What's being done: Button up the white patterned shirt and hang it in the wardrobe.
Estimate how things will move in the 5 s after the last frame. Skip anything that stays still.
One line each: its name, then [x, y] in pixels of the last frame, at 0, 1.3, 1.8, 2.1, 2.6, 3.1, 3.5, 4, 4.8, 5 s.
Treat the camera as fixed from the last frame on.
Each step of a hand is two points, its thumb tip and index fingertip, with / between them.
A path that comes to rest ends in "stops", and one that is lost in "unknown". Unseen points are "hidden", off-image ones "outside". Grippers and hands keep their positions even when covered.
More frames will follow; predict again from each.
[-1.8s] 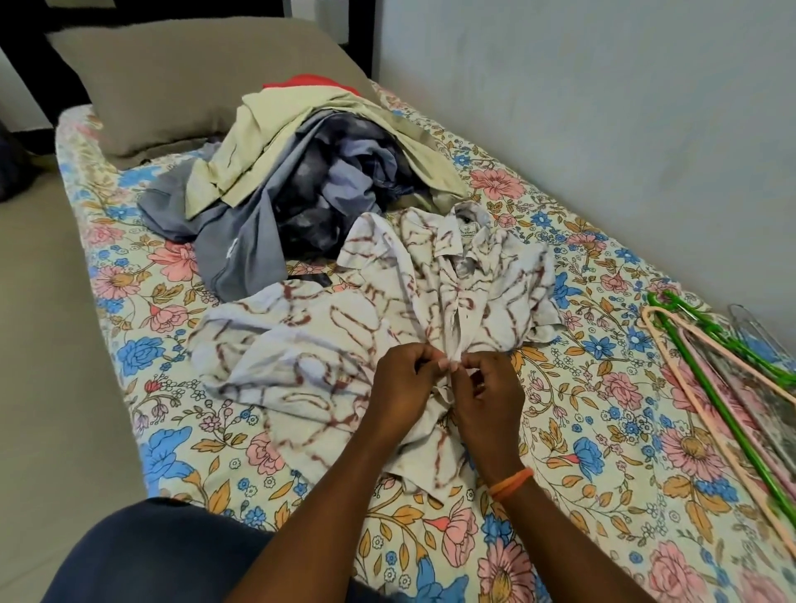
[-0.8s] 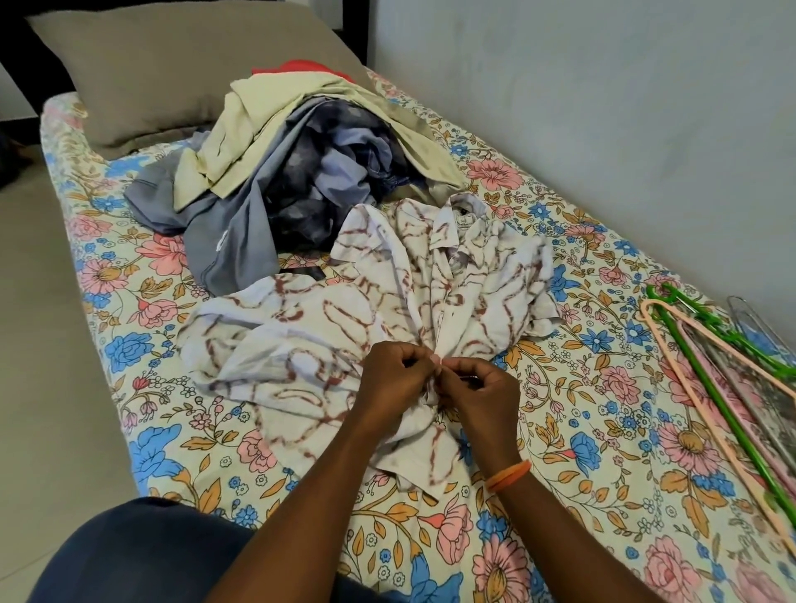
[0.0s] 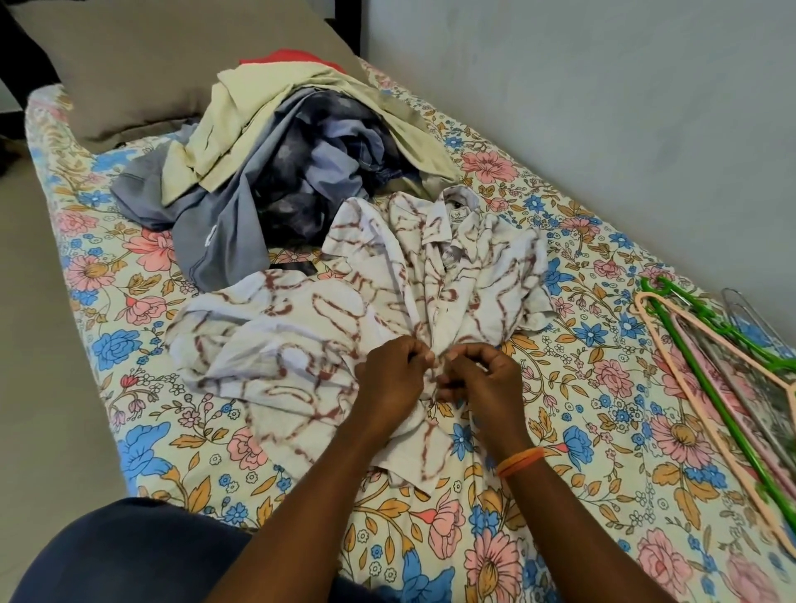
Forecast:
left hand: [426, 349]/[431, 365] [448, 310]/[450, 322] [438, 325]/[441, 333] [435, 328]/[442, 339] [435, 327]/[439, 336] [434, 328]/[437, 336] [435, 329]/[438, 336] [434, 332]/[439, 335] [434, 334]/[441, 343] [428, 334]/[442, 343]
right hand: [449, 358]/[448, 356] [459, 326]/[458, 326] [454, 338]/[456, 330] [448, 339]/[453, 334] [461, 345]/[451, 333] [456, 340]/[450, 339] [449, 339]/[447, 337] [455, 349]/[451, 334] [440, 346]/[443, 338] [439, 344]/[442, 337]

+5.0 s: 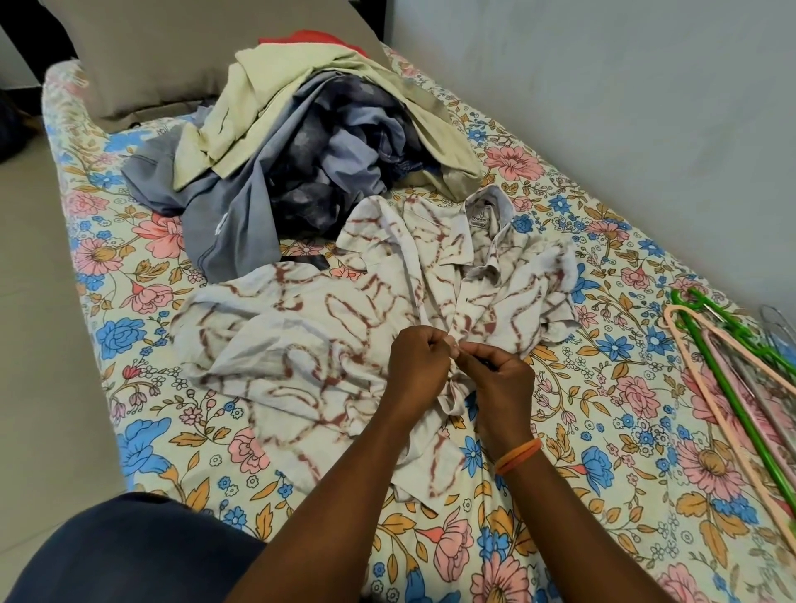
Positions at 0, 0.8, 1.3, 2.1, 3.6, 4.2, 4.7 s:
white patterned shirt: [373, 323] [378, 316] [366, 326] [381, 323] [376, 324] [380, 327] [386, 339]
left hand: [443, 339]/[457, 350] [471, 341]/[455, 319] [429, 327]/[428, 315] [466, 305]/[468, 313] [470, 307]/[474, 321] [476, 314]/[481, 332] [465, 336]/[468, 342]
right hand: [455, 352]/[458, 344] [469, 311]/[482, 305] [493, 308]/[489, 311] [499, 312]/[498, 309] [481, 322]/[480, 318] [488, 327]/[487, 329] [484, 334]/[484, 354]

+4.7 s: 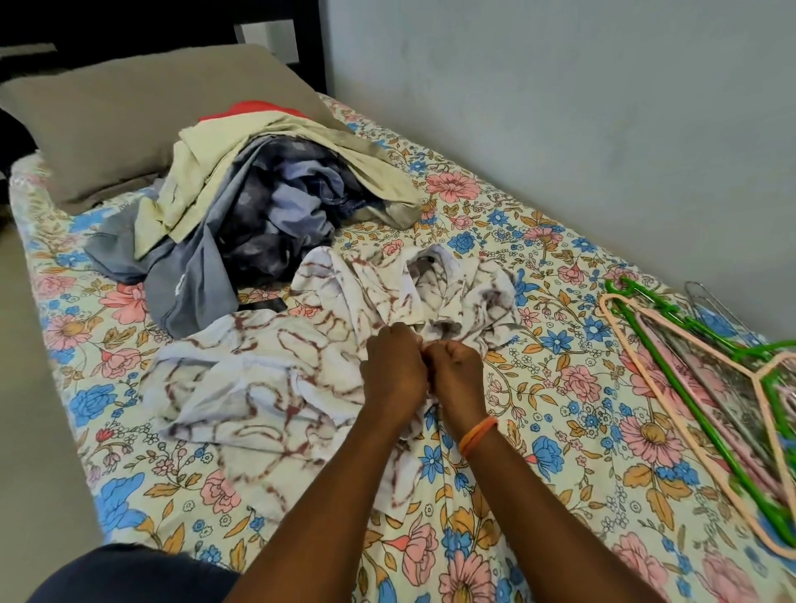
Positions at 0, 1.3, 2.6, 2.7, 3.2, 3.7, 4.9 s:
white patterned shirt: [336, 367] [363, 360] [383, 362] [382, 360] [315, 356] outside hidden
peach plastic hanger: [721, 395] [693, 375] [495, 202] [502, 176] [314, 171] [73, 160] hidden
left hand: [411, 353]/[414, 358] [538, 419]/[541, 414] [379, 283]/[372, 289] [377, 264]/[365, 276] [205, 135]/[215, 155] outside unknown
right hand: [427, 348]/[425, 366] [714, 380]/[701, 363] [528, 200]/[528, 199] [537, 186]/[539, 184] [366, 197]/[359, 190] [139, 202]/[153, 182] unknown

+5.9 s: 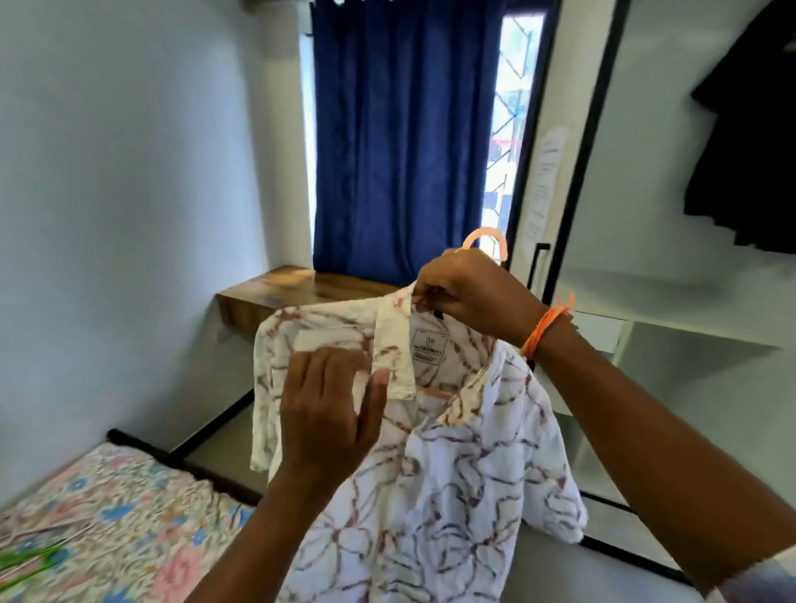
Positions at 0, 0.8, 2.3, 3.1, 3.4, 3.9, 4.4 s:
white patterned shirt: [417, 460] [656, 356] [750, 138] [768, 101] [776, 104] outside hidden
peach plastic hanger: [460, 292] [710, 255] [770, 20] outside outside hidden hidden
left hand: [381, 362]/[362, 360] [668, 259]/[656, 265] [751, 64]/[735, 67] [782, 51]/[769, 49] [789, 49]/[772, 46] [700, 146]/[686, 138] [602, 263]/[600, 261]
right hand: [424, 300]/[424, 298] [754, 267]/[753, 257] outside outside outside [713, 152]/[730, 138] [591, 259]/[594, 256]

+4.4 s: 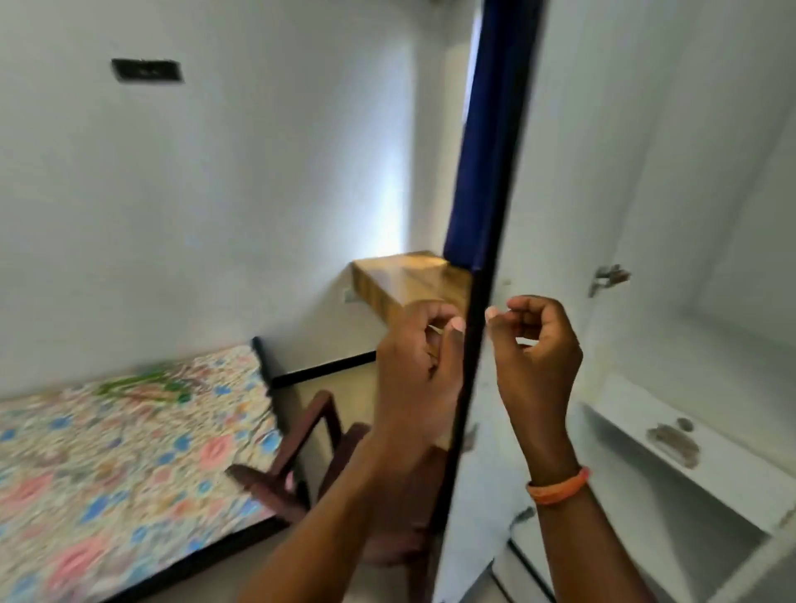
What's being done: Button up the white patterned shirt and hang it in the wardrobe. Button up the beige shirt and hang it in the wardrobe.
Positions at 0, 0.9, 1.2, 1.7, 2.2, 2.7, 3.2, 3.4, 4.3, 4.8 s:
left hand: [472, 316]/[475, 312] outside outside outside outside outside outside outside outside outside
right hand: [509, 309]/[524, 306] outside outside outside outside outside outside outside outside outside

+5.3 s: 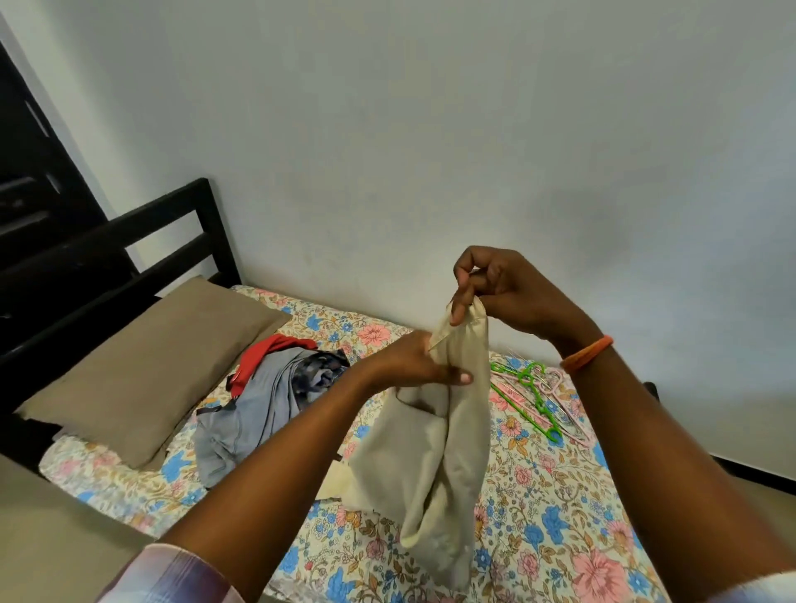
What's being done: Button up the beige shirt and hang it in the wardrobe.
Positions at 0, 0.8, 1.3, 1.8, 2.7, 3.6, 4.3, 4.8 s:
beige shirt: [429, 454] [399, 420] [418, 413] [431, 396] [391, 414] [406, 441] [428, 448] [427, 447]
left hand: [467, 376]/[462, 358] [440, 334]/[420, 311] [441, 328]/[412, 324] [333, 280]/[334, 269] [380, 440]/[368, 438] [391, 487]/[388, 491] [442, 498]/[442, 500] [447, 498]/[449, 503]
right hand: [467, 307]/[461, 290] [454, 284]/[446, 281] [485, 229]/[472, 226] [543, 266]/[539, 266] [398, 405]/[409, 394] [453, 432]/[451, 430] [492, 474]/[493, 473] [486, 496]/[476, 486]

